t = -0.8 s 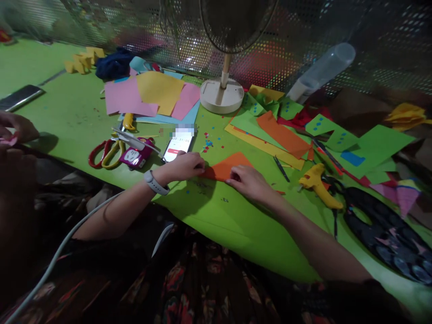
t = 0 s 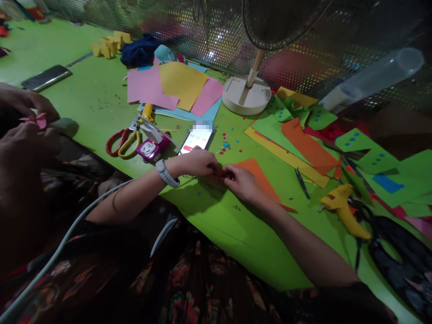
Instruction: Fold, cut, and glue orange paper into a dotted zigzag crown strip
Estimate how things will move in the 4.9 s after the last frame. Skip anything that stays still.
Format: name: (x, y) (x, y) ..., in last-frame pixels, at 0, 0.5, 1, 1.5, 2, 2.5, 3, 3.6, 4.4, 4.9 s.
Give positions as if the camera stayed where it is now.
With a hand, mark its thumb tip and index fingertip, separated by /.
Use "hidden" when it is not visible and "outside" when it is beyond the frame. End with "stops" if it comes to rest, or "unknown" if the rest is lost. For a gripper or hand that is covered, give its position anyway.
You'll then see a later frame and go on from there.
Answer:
folded orange paper triangle: (252, 177) (251, 175) (252, 176) (254, 176) (245, 172) (249, 176) (252, 177) (249, 176) (251, 178) (249, 169)
left hand: (211, 171)/(214, 179) (209, 171)/(211, 172) (207, 169)/(204, 173) (233, 213)/(225, 168) (233, 218)/(237, 176) (244, 222)/(242, 174) (247, 229)/(253, 185) (241, 230)/(241, 180) (237, 214)/(227, 167) (257, 178)/(257, 180)
right hand: (225, 179)/(220, 177) (220, 177)/(222, 179) (219, 176)/(221, 179) (223, 176)/(222, 177) (241, 185)/(244, 188) (260, 190)/(262, 193) (286, 196)/(284, 201) unknown

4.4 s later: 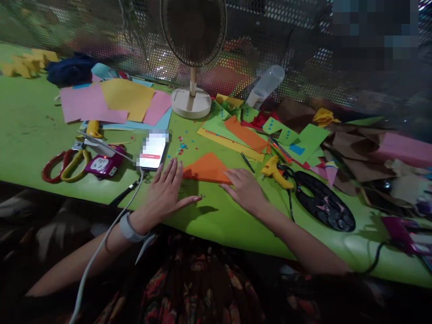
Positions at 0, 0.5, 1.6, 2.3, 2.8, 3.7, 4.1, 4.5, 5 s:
folded orange paper triangle: (207, 169) (201, 160) (214, 163) (215, 161) (215, 163) (209, 154) stops
left hand: (200, 200)/(185, 164) (206, 165)/(210, 168) (208, 159)/(208, 163) (208, 157)/(208, 160) (210, 160)/(215, 166) (200, 147)/(202, 147) (200, 146)/(201, 139) (199, 148)/(198, 145) (205, 154)/(204, 150)
right hand: (222, 185)/(222, 176) (213, 177)/(218, 181) (210, 186)/(196, 181) (210, 182)/(200, 180) (210, 180)/(207, 179) (239, 143)/(240, 147) (219, 153)/(219, 155) stops

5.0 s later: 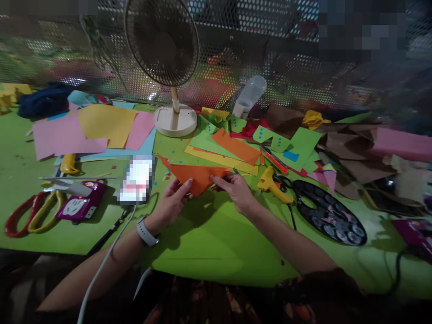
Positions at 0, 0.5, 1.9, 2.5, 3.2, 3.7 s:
folded orange paper triangle: (196, 176) (196, 177) (198, 176) (198, 177) (198, 180) (197, 164)
left hand: (192, 182)/(192, 176) (197, 186)/(199, 181) (197, 184)/(198, 184) (198, 184)/(201, 184) (199, 187)/(202, 190) (184, 181)/(191, 176)
right hand: (211, 178)/(210, 180) (210, 180)/(210, 179) (232, 161)/(229, 167) (201, 185)/(203, 191) (213, 182)/(219, 186) (207, 191)/(211, 196)

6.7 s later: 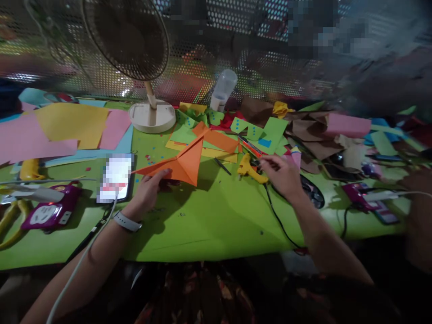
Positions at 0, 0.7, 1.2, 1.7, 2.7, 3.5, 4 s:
folded orange paper triangle: (184, 165) (181, 165) (182, 166) (178, 162) (174, 168) (176, 164) (177, 164)
black-handled scissors: (252, 158) (256, 154) (282, 148) (260, 160) (204, 192) stops
left hand: (171, 169)/(172, 171) (171, 169)/(174, 170) (172, 170)/(174, 172) (168, 168)/(171, 168) (178, 176)/(181, 183) (186, 175)/(190, 178) (186, 176)/(191, 179)
right hand: (259, 162)/(255, 161) (263, 167)/(266, 165) (283, 154)/(289, 151) unknown

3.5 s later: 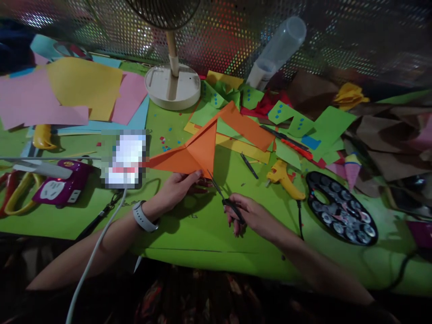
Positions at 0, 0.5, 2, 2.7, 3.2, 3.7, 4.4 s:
folded orange paper triangle: (194, 157) (195, 157) (198, 156) (198, 155) (201, 157) (202, 161) (204, 165)
left hand: (204, 172)/(208, 176) (204, 174)/(209, 178) (203, 174)/(209, 178) (202, 173)/(209, 176) (205, 179)/(211, 185) (207, 182)/(211, 191) (211, 188)/(213, 199)

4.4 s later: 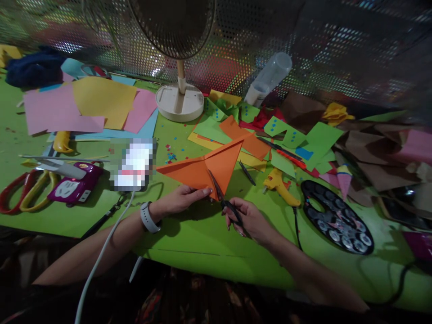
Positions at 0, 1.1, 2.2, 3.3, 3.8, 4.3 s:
left hand: (212, 191)/(213, 203) (215, 198)/(220, 205) stops

